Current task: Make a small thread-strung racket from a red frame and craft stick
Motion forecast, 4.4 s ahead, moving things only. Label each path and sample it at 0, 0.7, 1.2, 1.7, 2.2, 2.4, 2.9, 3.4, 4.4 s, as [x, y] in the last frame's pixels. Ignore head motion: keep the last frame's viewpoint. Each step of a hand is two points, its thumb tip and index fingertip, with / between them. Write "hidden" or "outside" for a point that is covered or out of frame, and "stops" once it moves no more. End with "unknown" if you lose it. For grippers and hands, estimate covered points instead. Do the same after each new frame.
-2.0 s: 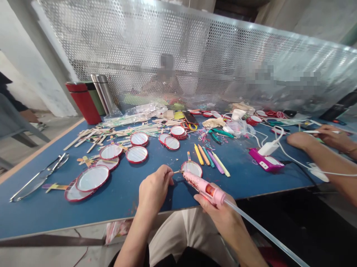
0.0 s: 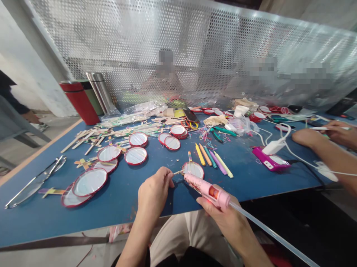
pink hot glue gun: [210, 192] [208, 192] [260, 168] [243, 158] [239, 160] stops
small red-framed racket with craft stick handle: [193, 171] [193, 171] [193, 171] [193, 171] [193, 171] [193, 171] [193, 171] [193, 171] [200, 175]
right hand: [199, 197]/[200, 198] [197, 196]/[200, 198] [253, 164]/[244, 171] [241, 157]/[241, 156] unknown

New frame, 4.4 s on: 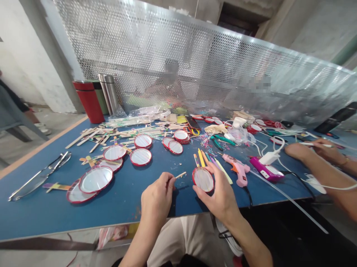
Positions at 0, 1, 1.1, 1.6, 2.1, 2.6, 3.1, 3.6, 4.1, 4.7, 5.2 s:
small red-framed racket with craft stick handle: [203, 179] [203, 199] [201, 201] [199, 201] [198, 200] [197, 200] stops
right hand: [196, 184]/[208, 162] [200, 208]/[208, 179] [200, 209]/[206, 179] [197, 211]/[201, 181] [197, 210]/[201, 180] [195, 210]/[200, 180] [195, 210]/[199, 181] [194, 211]/[199, 181] [191, 213]/[198, 181] stops

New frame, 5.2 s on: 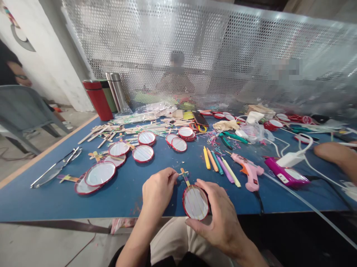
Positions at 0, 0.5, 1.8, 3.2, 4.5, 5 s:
right hand: [189, 217]/[198, 183] [189, 216]/[198, 183] [189, 216]/[197, 183] [196, 223]/[205, 183] [187, 172]/[184, 174] [188, 170]/[186, 174]

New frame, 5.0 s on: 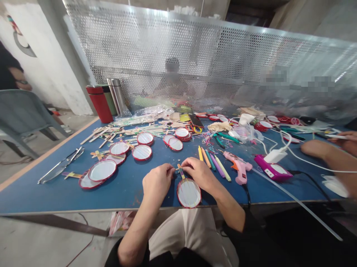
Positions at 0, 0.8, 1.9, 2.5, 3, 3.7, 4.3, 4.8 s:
right hand: [183, 167]/[181, 170] [187, 164]/[185, 168] [188, 164]/[186, 166] stops

